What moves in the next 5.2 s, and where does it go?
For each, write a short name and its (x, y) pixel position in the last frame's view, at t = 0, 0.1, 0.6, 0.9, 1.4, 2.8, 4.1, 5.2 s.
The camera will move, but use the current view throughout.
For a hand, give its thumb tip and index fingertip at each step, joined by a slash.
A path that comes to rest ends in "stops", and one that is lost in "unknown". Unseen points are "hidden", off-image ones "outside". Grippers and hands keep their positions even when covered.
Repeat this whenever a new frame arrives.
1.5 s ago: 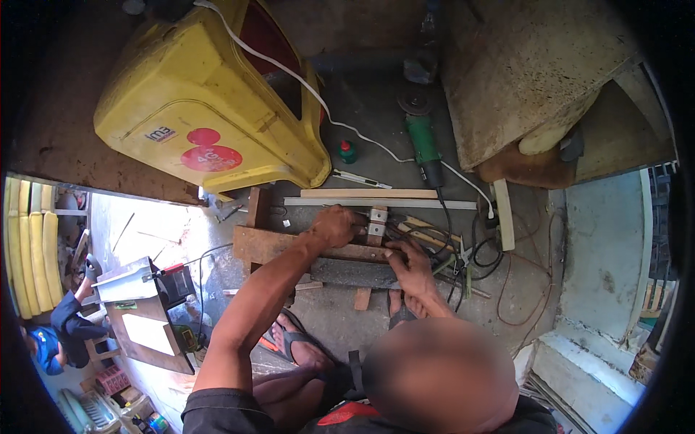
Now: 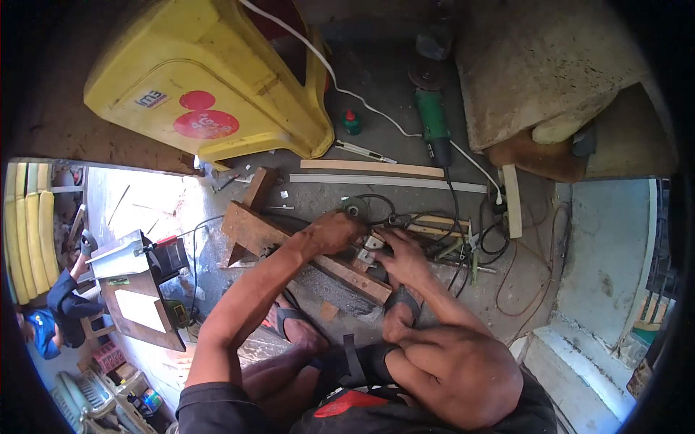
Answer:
left hand: (354, 234)/(362, 226) (361, 240)/(373, 229) (355, 238)/(357, 234) (354, 236)/(356, 229) (349, 237)/(356, 225) (353, 236)/(351, 225) (358, 224)/(361, 222) (369, 226)/(370, 217)
right hand: (376, 249)/(380, 226) (378, 251)/(380, 229) (409, 248)/(413, 225) (413, 242)/(414, 234) (424, 286)/(430, 277) (418, 250)/(417, 227) (409, 236)/(415, 216) (414, 208)/(409, 205)

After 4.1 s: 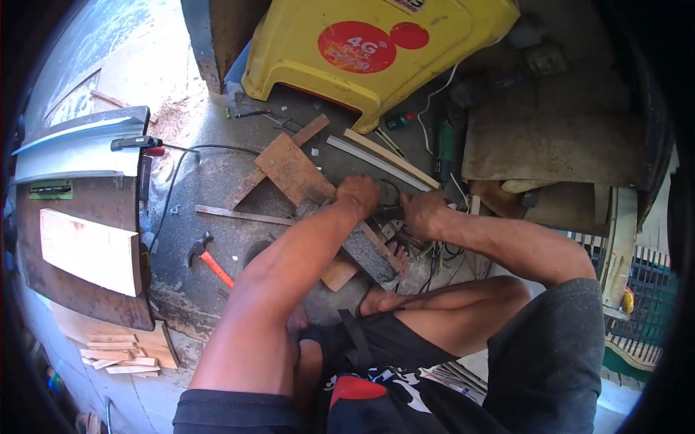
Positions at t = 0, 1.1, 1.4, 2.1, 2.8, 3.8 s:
left hand: (369, 203)/(365, 203) (364, 209)/(362, 201) (367, 206)/(365, 199) (364, 214)/(366, 210) (358, 213)/(362, 207) (364, 214)/(369, 207)
right hand: (417, 223)/(420, 209) (410, 204)/(403, 200) (425, 204)/(422, 196) (405, 259)/(412, 246) unknown

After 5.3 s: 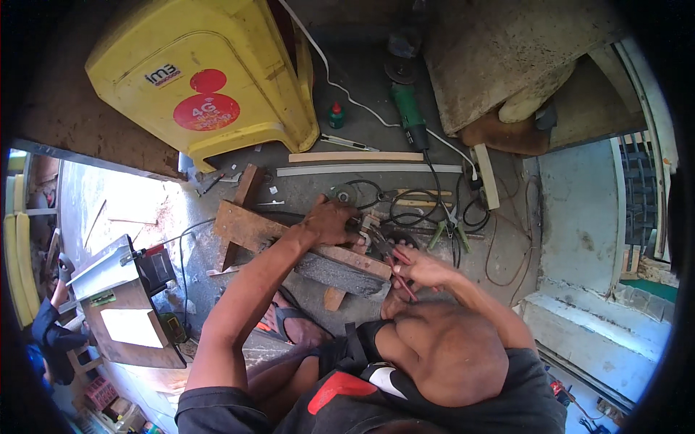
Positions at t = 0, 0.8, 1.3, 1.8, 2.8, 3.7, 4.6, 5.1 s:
wooden bench with vise: (301, 245) (301, 245) (301, 245) (301, 245) (304, 246) (301, 248) (289, 234) (282, 232)
red-handled pliers: (391, 256) (393, 235) (396, 246) (406, 238) (412, 243) (422, 245) (401, 233) (403, 249)
metal bracket clamp with bolt: (370, 222) (369, 228) (375, 229) (371, 230) (371, 226) (369, 227) (348, 199) (351, 198)
left hand: (357, 236)/(356, 210) (345, 224)/(348, 210) (338, 224)/(339, 213) (347, 225)/(352, 214) (352, 231)/(359, 218) (350, 242)/(360, 216) (328, 205)/(330, 189) (335, 200)/(334, 190)
right hand: (394, 267)/(391, 250) (417, 242)/(413, 229) (405, 253)/(403, 248) (407, 252)/(409, 248) (416, 256)/(421, 244) (418, 262)/(424, 248) (401, 250)/(413, 232) (406, 206)/(406, 189)

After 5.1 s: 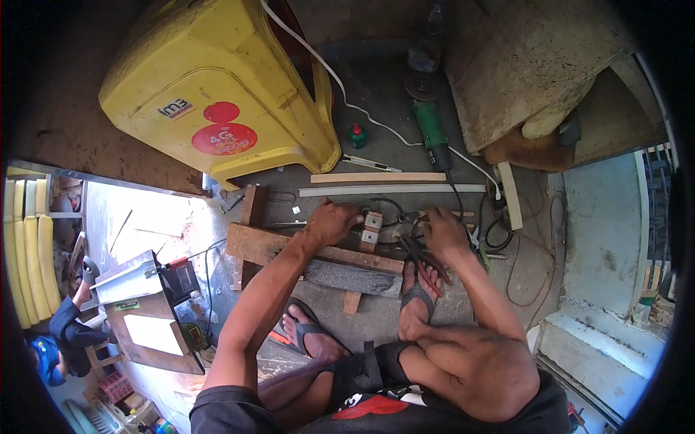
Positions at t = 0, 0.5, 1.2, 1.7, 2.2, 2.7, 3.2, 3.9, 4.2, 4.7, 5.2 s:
long wooden strip: (378, 177) (331, 200) (270, 351) (269, 350) (231, 388) stops
orange-handled claw hammer: (278, 339) (278, 339) (278, 339) (278, 339) (259, 325) (264, 356) (220, 308) (398, 202) (391, 208) (385, 212) (385, 214)
left hand: (360, 219)/(359, 209) (298, 239)/(303, 202) (262, 370)/(257, 359) (264, 359)/(261, 347) (348, 399)/(354, 395) (311, 394)/(318, 391) (260, 280)/(265, 261) (349, 216)/(345, 211) (348, 217)/(344, 212) (347, 215)/(342, 208) (351, 241)/(345, 243)
right hand: (429, 227)/(430, 209) (431, 199)/(421, 183) (352, 265)/(328, 253) (355, 258)/(337, 248) (343, 278)/(323, 268) (344, 317)/(324, 311) (268, 323)/(228, 286) (377, 153)/(384, 159) (380, 151)/(384, 161) (382, 146)/(387, 159) (388, 127)/(398, 149)

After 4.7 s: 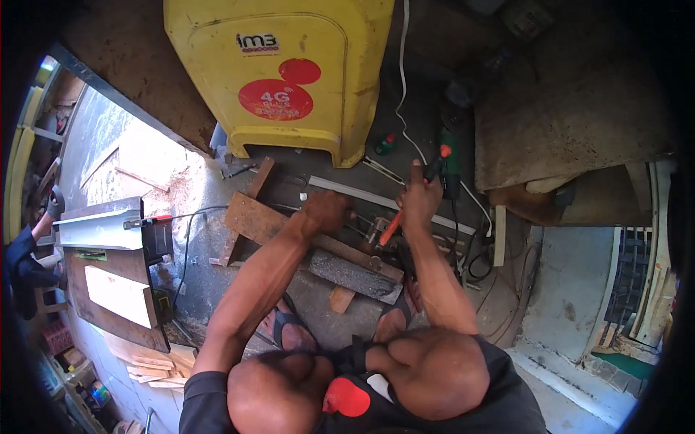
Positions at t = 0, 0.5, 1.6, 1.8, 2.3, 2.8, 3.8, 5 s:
wooden bench with vise: (309, 239) (307, 242) (313, 240) (308, 239) (309, 240) (309, 240) (285, 218) (285, 218)
orange-handled claw hammer: (395, 222) (401, 225) (414, 207) (407, 200) (406, 205) (407, 198) (429, 223) hidden
metal bracket clamp with bolt: (381, 225) (381, 225) (381, 225) (381, 225) (381, 225) (381, 225) (214, 273) (66, 302)
left hand: (353, 215)/(347, 207) (356, 242)/(347, 242) (364, 243)/(355, 243) (358, 243)/(352, 243) (354, 245)/(347, 245) (357, 239)/(352, 231) (217, 287)/(220, 282) (72, 301)/(75, 302)
right hand: (415, 162)/(413, 174) (433, 148)/(435, 170) (436, 136)/(438, 146) (423, 134)/(422, 141) (427, 134)/(428, 143) (418, 137)/(421, 146) (345, 273)/(322, 229) (250, 277)/(228, 248)

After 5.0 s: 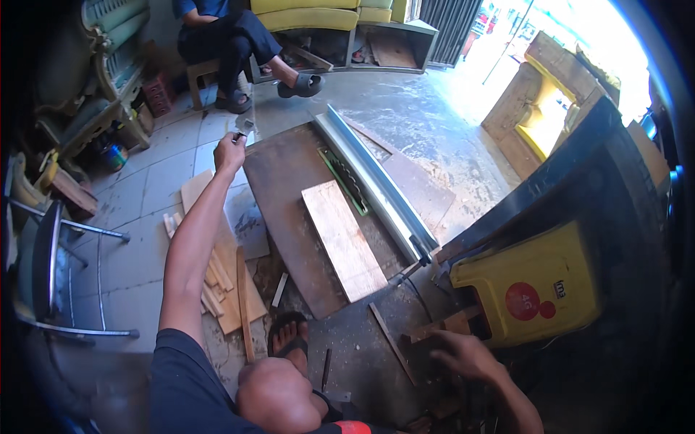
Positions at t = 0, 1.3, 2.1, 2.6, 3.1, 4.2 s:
metal bracket clamp with bolt: (242, 128) (213, 207) (192, 186) (208, 168) (201, 203) (282, 266)
table saw with metal fence: (331, 212) (320, 241) (294, 246) (288, 239) (309, 226) (340, 215)
wide pale wooden block: (343, 240) (343, 240) (343, 240) (343, 240) (343, 240) (295, 222)
left hand: (246, 137)/(244, 141) (208, 216)/(207, 217) (187, 191)/(191, 199) (202, 169)/(203, 175) (202, 207)/(202, 213) (294, 279)/(286, 272)
right hand: (437, 357)/(438, 330) (411, 328)/(404, 318) (346, 315)/(352, 324) (300, 306)/(311, 306) (370, 226)/(376, 263) (304, 244)/(285, 208)

